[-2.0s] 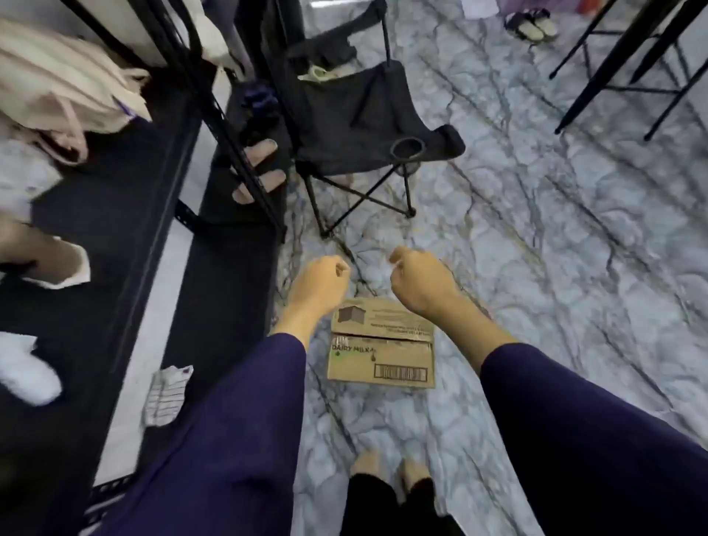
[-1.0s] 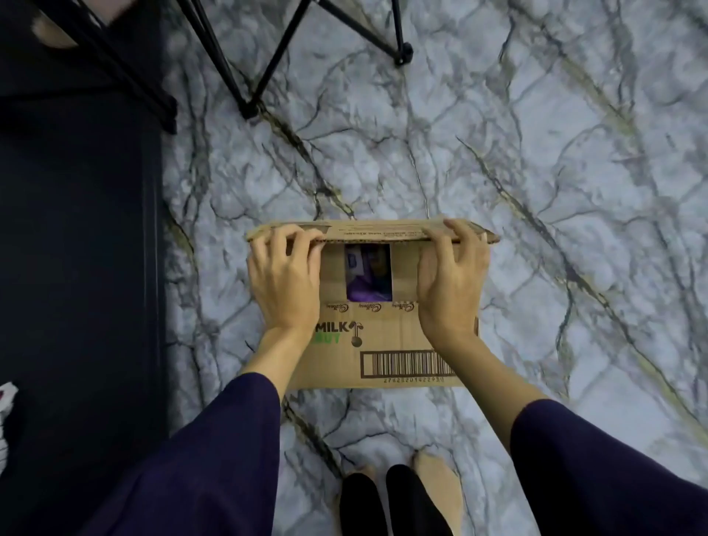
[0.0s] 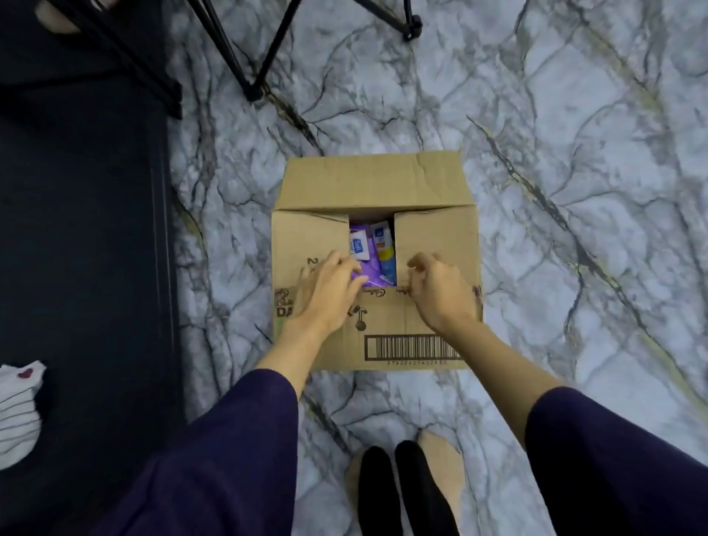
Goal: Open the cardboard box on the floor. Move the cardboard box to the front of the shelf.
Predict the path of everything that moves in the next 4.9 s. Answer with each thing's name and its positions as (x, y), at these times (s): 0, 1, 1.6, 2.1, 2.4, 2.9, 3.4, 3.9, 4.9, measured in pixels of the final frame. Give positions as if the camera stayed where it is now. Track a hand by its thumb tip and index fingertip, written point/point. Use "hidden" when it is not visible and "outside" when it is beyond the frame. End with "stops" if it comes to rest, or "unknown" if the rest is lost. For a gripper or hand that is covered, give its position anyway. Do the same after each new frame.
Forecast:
cardboard box: (376, 271) (376, 288) (378, 290) (366, 294) (373, 288) (370, 290) (372, 287) (374, 288) hidden
left hand: (365, 272)/(360, 263) (384, 367)/(379, 359) (347, 339)/(348, 305) (281, 345)/(261, 298) (275, 346)/(272, 286) (278, 357)/(272, 294) (280, 328)/(265, 281) (283, 290)/(265, 281) unknown
right hand: (416, 266)/(411, 262) (395, 366)/(403, 359) (409, 349)/(410, 312) (387, 374)/(380, 343) (355, 354)/(362, 316) (404, 335)/(431, 293) (476, 321)/(490, 274) (474, 295)/(480, 287) unknown

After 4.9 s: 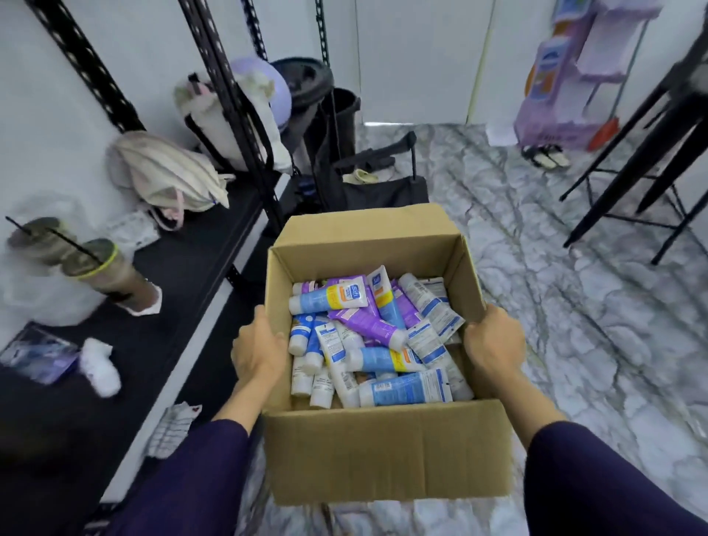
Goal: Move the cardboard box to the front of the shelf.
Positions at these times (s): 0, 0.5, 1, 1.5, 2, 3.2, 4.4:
cardboard box: (382, 343) outside outside outside outside outside outside
left hand: (279, 330)/(270, 321) outside unknown
right hand: (479, 326)/(473, 324) (485, 428)/(479, 415) outside outside outside outside outside

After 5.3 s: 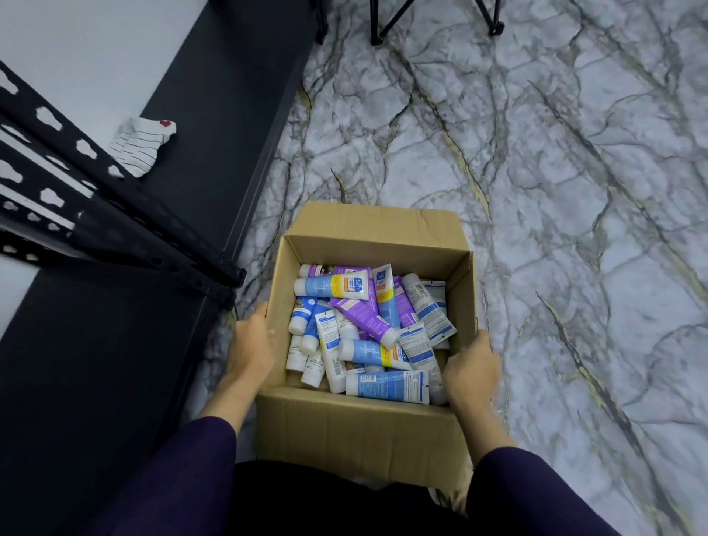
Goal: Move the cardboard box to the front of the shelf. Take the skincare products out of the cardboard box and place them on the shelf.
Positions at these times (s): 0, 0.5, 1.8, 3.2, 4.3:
cardboard box: (370, 337) (366, 339) (353, 379) (359, 370) (359, 370)
blue and yellow skincare tube: (332, 286) (332, 286) (332, 286) (322, 327) (331, 316)
purple skincare tube: (366, 319) (366, 319) (366, 319) (374, 354) (384, 340)
left hand: (269, 328)/(269, 306) (263, 338)/(265, 311) (234, 386)/(232, 346) (309, 336)/(312, 313) (336, 336)/(317, 307)
right hand: (470, 359)/(478, 339) (462, 372)/(470, 349) (450, 409)/(462, 385) (359, 369)/(386, 349) (361, 355)/(378, 340)

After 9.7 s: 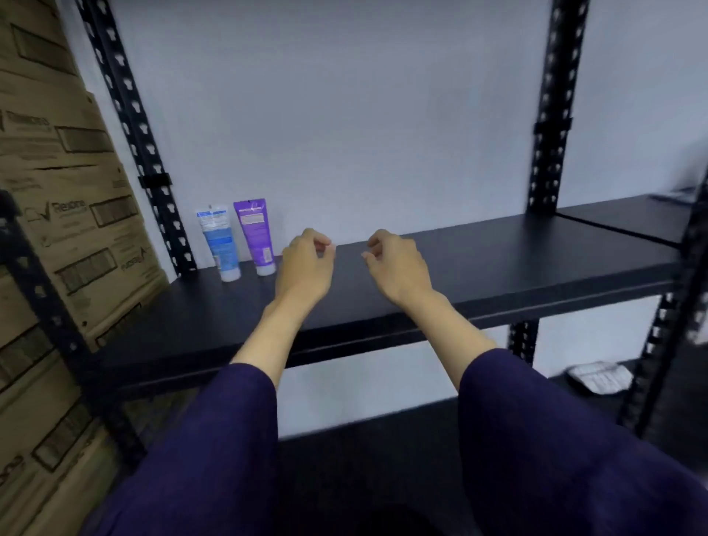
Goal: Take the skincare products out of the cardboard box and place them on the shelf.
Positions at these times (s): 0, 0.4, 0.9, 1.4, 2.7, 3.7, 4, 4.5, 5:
white tube with blue stripes: hidden hidden outside outside outside outside (529, 265) (293, 257) (287, 252)
white tube with blue stripes: hidden hidden hidden outside outside outside (598, 254) (338, 234) (322, 241)
left hand: (330, 244)/(330, 243) (656, 355)/(659, 353) outside outside outside (706, 381)/(706, 355) (513, 213)/(510, 185) (296, 228)/(293, 204) (318, 283)/(267, 211)
right hand: (367, 249)/(371, 242) outside outside outside outside outside (558, 230)/(603, 186) (327, 234)/(346, 193) (323, 267)/(342, 198)

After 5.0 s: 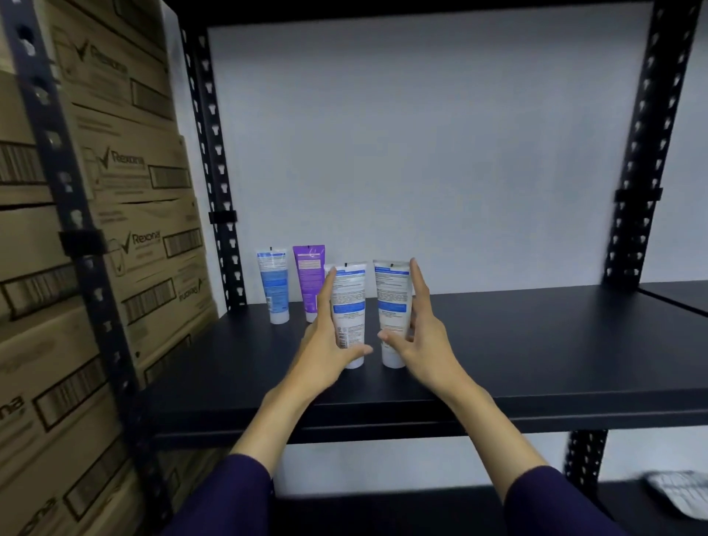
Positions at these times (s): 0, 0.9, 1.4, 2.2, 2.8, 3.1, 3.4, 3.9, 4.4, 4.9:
white tube with blue stripes: (350, 314) (355, 279) (351, 278) (350, 282) hidden hidden hidden hidden hidden hidden
white tube with blue stripes: (394, 312) (390, 277) (386, 277) (386, 274) hidden hidden hidden hidden hidden hidden
left hand: (374, 347)/(332, 266) (366, 310)/(344, 255) (361, 311)/(340, 257) (417, 301)/(416, 295) outside outside outside outside outside outside
right hand: (382, 330)/(413, 260) (389, 310)/(399, 250) (386, 310)/(393, 251) (459, 310)/(457, 304) outside outside outside outside outside outside

